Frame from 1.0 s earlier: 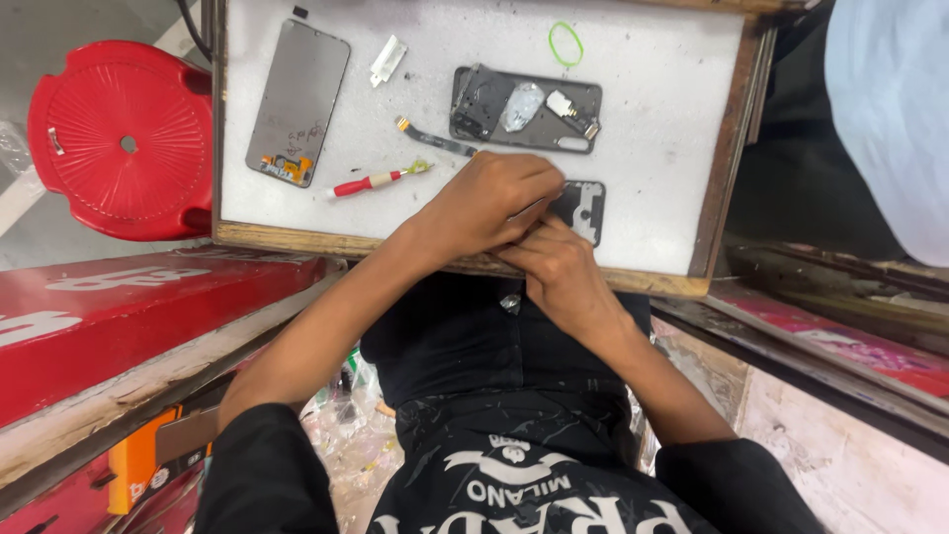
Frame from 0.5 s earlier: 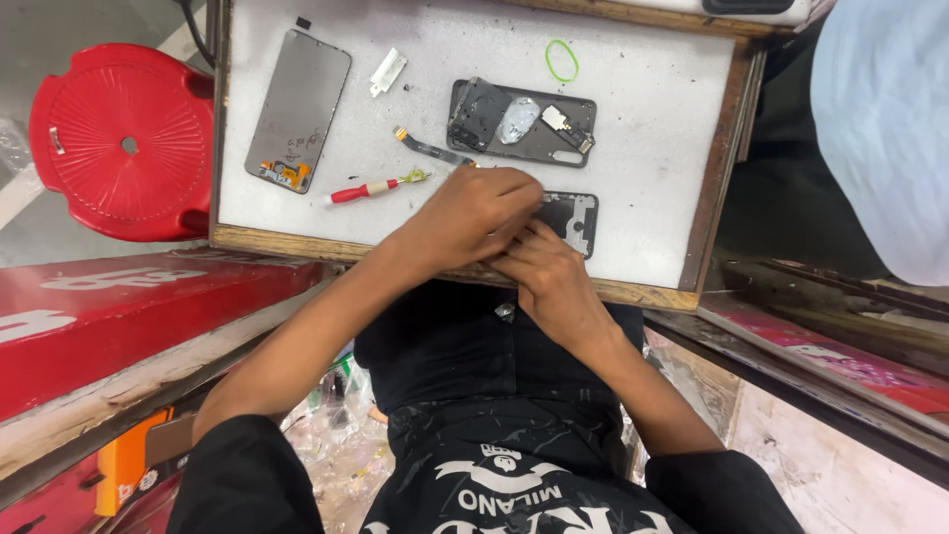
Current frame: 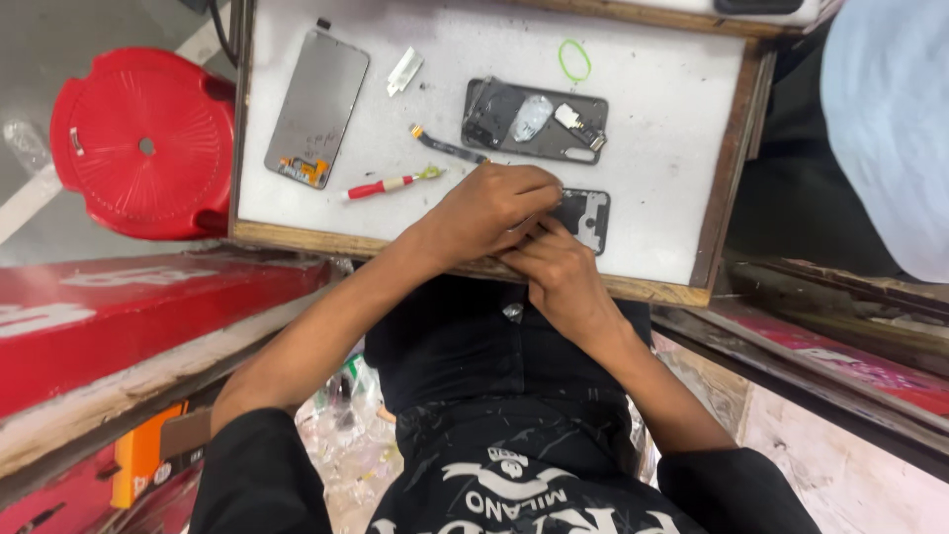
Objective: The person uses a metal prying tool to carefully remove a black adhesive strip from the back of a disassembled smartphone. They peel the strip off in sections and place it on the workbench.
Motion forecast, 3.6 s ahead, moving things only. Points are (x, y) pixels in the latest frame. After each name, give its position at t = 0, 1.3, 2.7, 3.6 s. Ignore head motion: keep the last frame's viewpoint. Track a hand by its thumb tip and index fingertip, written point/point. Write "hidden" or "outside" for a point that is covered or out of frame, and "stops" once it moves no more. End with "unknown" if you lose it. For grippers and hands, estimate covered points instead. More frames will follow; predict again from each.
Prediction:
thin metal prying tool: hidden hidden (571, 188) (534, 187)
left hand: (539, 220)/(549, 206) (582, 207)/(595, 194) (582, 190)/(577, 179) (549, 189)/(542, 181)
right hand: (538, 269)/(507, 256) (536, 259)/(505, 247) (532, 256)/(499, 239) (530, 250)/(497, 235)

